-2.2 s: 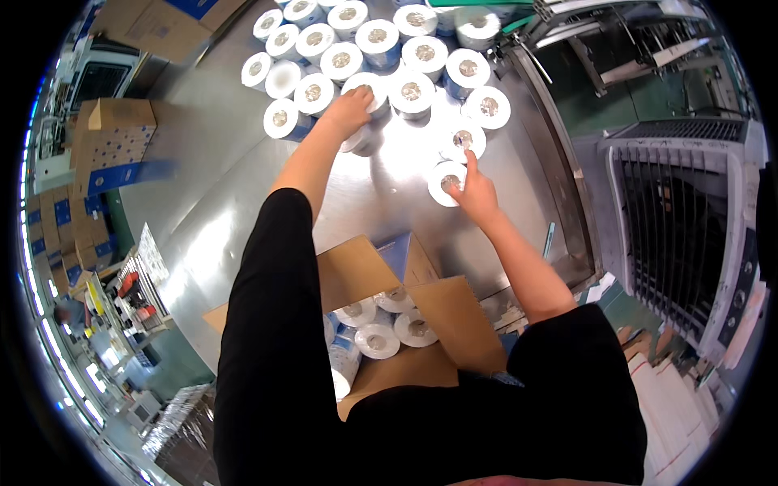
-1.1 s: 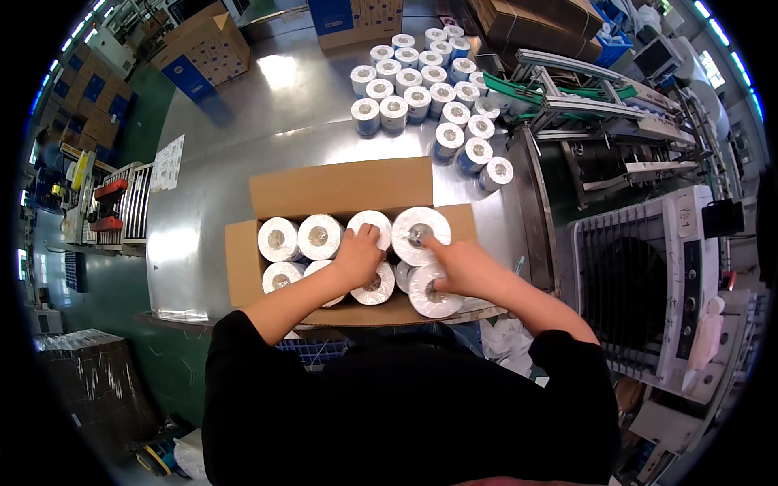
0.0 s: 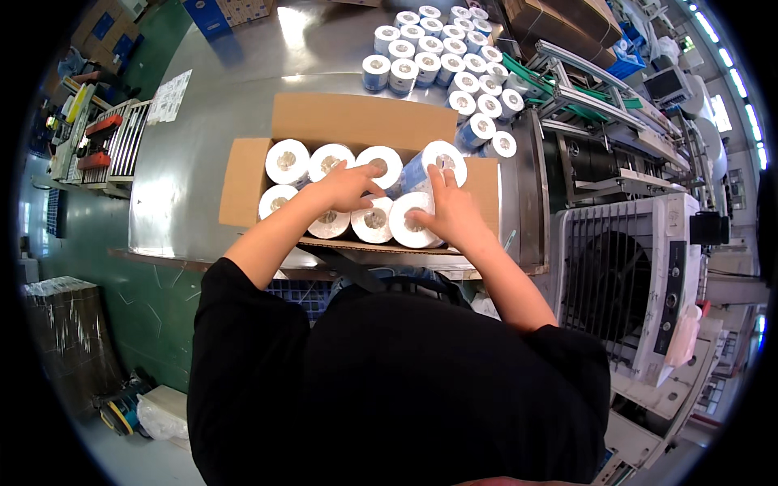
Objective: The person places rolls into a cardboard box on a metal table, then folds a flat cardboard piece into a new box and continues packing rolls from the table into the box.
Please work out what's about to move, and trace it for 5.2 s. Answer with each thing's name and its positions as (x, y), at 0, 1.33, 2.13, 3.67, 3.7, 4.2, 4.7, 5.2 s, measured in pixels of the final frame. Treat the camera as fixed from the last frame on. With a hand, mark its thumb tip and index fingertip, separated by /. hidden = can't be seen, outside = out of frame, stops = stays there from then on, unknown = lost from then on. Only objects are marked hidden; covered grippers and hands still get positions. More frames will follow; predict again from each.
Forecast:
brown cardboard box with blue print: (359, 182) (357, 184) (359, 173) (168, 122) stops
brown cardboard box with blue print: hidden hidden (225, 411) (293, 466) (292, 467) (293, 460) outside (379, 415)
left hand: (368, 207)/(381, 195) (238, 192)/(211, 177) (381, 121)/(369, 93) (324, 394)/(303, 395) (331, 398)/(309, 398) (350, 423)/(327, 418) (250, 447)/(236, 450) (417, 290)/(424, 267)
right hand: (418, 211)/(438, 165) (483, 183)/(503, 178) (423, 209)/(430, 198) (417, 310)/(416, 307) (416, 312)/(415, 308) (409, 325)/(411, 319) (401, 314)/(398, 288) (465, 276)/(467, 267)

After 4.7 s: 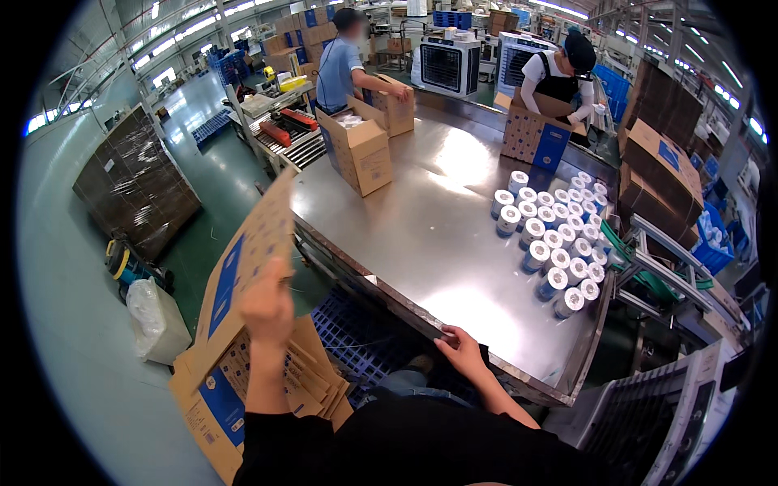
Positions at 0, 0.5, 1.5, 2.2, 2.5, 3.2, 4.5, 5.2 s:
brown cardboard box with blue print: (243, 279) (418, 262) (466, 234) (492, 241) (492, 247) (458, 244) (500, 269) (484, 289)
left hand: (279, 281)/(279, 262) (463, 303)/(477, 282) (429, 207)/(426, 204) (437, 252)/(430, 261) (463, 255)/(448, 253) (416, 215)/(425, 198) (432, 234)/(433, 238) (440, 238)/(439, 227)
right hand: (436, 344)/(445, 328) (499, 342)/(504, 334) (533, 315)/(525, 306) (506, 291)/(502, 289) (554, 285)/(566, 283) (505, 278)/(501, 280) (564, 313)/(579, 308) (531, 341)/(538, 332)

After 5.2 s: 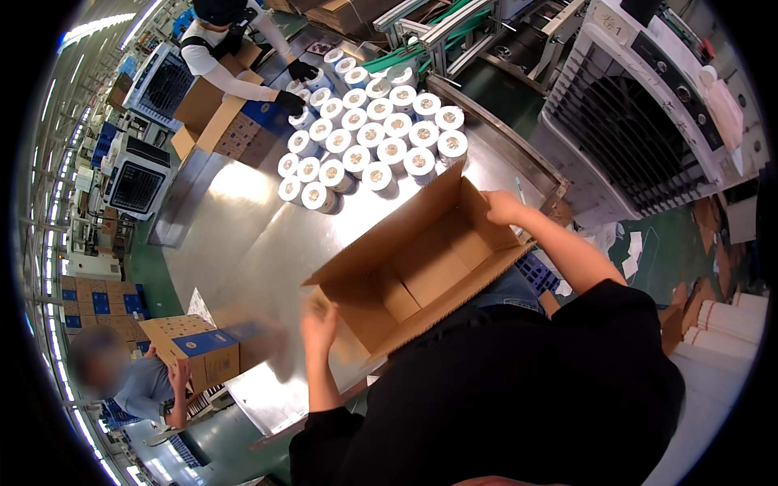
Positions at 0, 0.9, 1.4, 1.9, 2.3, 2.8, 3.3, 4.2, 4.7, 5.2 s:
brown cardboard box with blue print: (413, 265) (400, 286) stops
pair of wrapped paper rolls: (405, 157) (405, 157) (403, 158) (343, 279) (355, 304) (345, 289) stops
pair of wrapped paper rolls: (451, 131) (451, 131) (455, 135) (457, 123) (376, 227) (402, 301) (385, 290) stops
pair of wrapped paper rolls: hidden hidden hidden hidden hidden (355, 161) (369, 178) (405, 268) (416, 279) (405, 276)
pair of wrapped paper rolls: hidden hidden hidden hidden hidden (406, 135) (425, 147) (416, 100) (434, 258) (426, 251)
left hand: (335, 304)/(320, 299) (417, 181)/(406, 168) (411, 166)/(404, 159) (327, 253)/(334, 246) (387, 304)/(379, 298) (374, 262)/(376, 261) (373, 188)/(376, 174) (376, 261)/(379, 251) (425, 285)/(420, 271) (375, 178)/(366, 160)
right hand: (488, 212)/(477, 198) (474, 196)/(481, 198) (456, 152)/(459, 131) (471, 134)/(474, 115) (439, 244)/(400, 230) (395, 308)/(392, 296) (439, 146)/(419, 133) (444, 125)/(438, 86) (448, 263)/(434, 250) (394, 179)/(393, 177)

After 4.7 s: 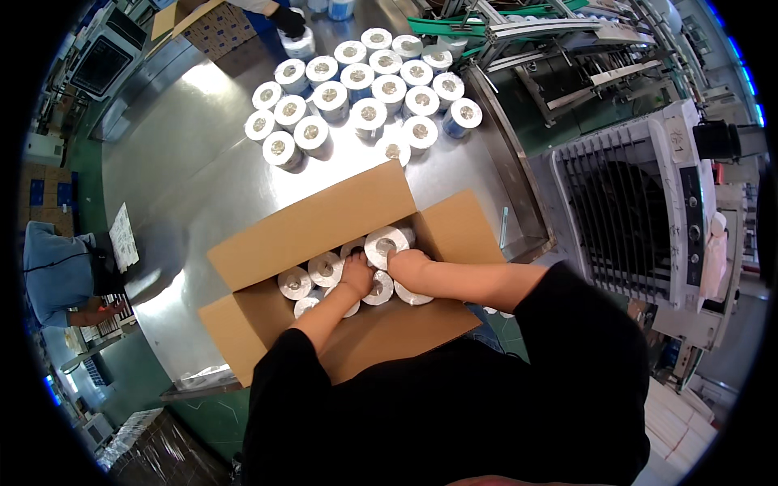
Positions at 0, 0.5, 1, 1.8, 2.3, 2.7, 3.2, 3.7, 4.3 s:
pair of wrapped paper rolls: hidden (372, 134) (373, 141) (284, 316) (275, 308) stops
pair of wrapped paper rolls: (421, 117) (421, 117) (421, 130) (362, 271) (316, 296) (310, 293) stops
pair of wrapped paper rolls: hidden hidden (292, 145) (292, 145) (292, 145) (293, 146) (291, 164) (386, 291) (342, 279)
pair of wrapped paper rolls: hidden hidden hidden hidden (373, 106) (373, 106) (387, 113) (394, 105) (380, 262)
left hand: (375, 283)/(373, 265) (367, 156)/(364, 131) (384, 151)/(377, 140) (296, 330)/(288, 313) (295, 292)/(299, 284) (306, 148)/(284, 140) (290, 161)/(279, 157) (343, 290)/(348, 274) (349, 281)/(350, 271)
right hand: (411, 274)/(400, 253) (396, 176)/(395, 170) (423, 146)/(426, 117) (418, 289)/(383, 246) (333, 308)/(320, 284) (379, 122)/(405, 111) (376, 123)/(398, 102) (439, 144)/(443, 96) (392, 279)/(383, 256)

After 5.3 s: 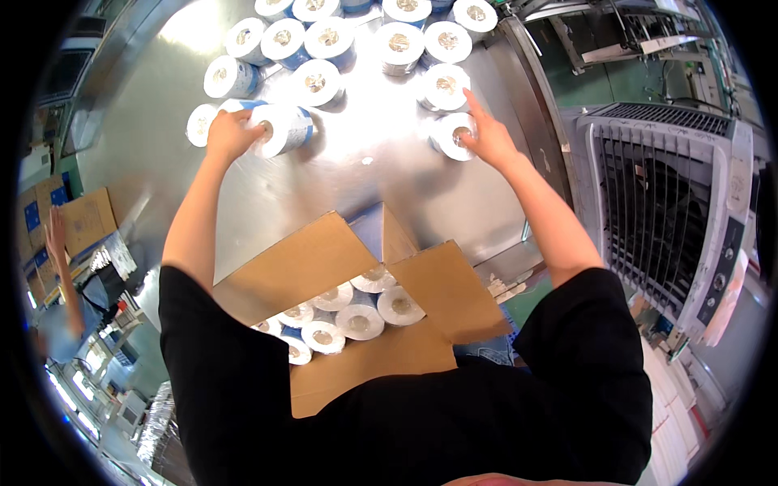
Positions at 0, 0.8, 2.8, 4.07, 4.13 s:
pair of wrapped paper rolls: (261, 126) (260, 376) stops
pair of wrapped paper rolls: (451, 112) (487, 139) (293, 355) stops
pair of wrapped paper rolls: hidden hidden (217, 317) (328, 344) (330, 342)
pair of wrapped paper rolls: hidden hidden (483, 134) (378, 330) (379, 338)
left hand: (259, 130)/(247, 116) (275, 381)/(268, 366) (210, 308)/(206, 277) (340, 354)/(339, 333) (295, 353)/(288, 335)
right hand: (462, 137)/(469, 96) (517, 205)/(545, 122) (488, 158)/(503, 123) (384, 339)/(359, 302) (376, 344)/(350, 317)

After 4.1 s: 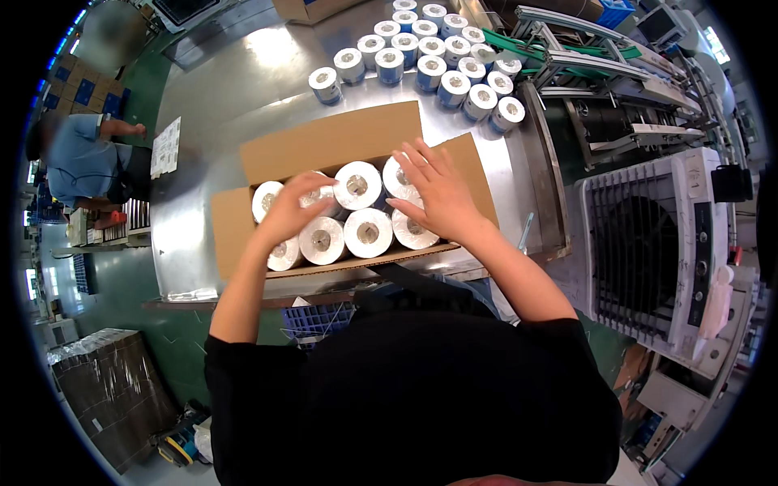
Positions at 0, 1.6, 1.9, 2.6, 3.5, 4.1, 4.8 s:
brown cardboard box with blue print: (349, 204) (260, 229) (177, 240) (133, 223) (133, 223) (133, 223) hidden
brown cardboard box with blue print: hidden (256, 483) (256, 483) outside outside (440, 346) (554, 367)
left hand: (330, 207)/(334, 189) (362, 238)/(326, 203) (229, 243)/(196, 246) (374, 400)/(351, 406) (300, 459)/(284, 461) (434, 272)/(437, 250) (312, 155)/(299, 130)
right hand: (403, 212)/(400, 167) (366, 239)/(369, 229) (397, 268)/(396, 270) (441, 304)/(442, 301) (458, 295)/(454, 282) (520, 257)/(523, 245) (468, 215)/(478, 179)

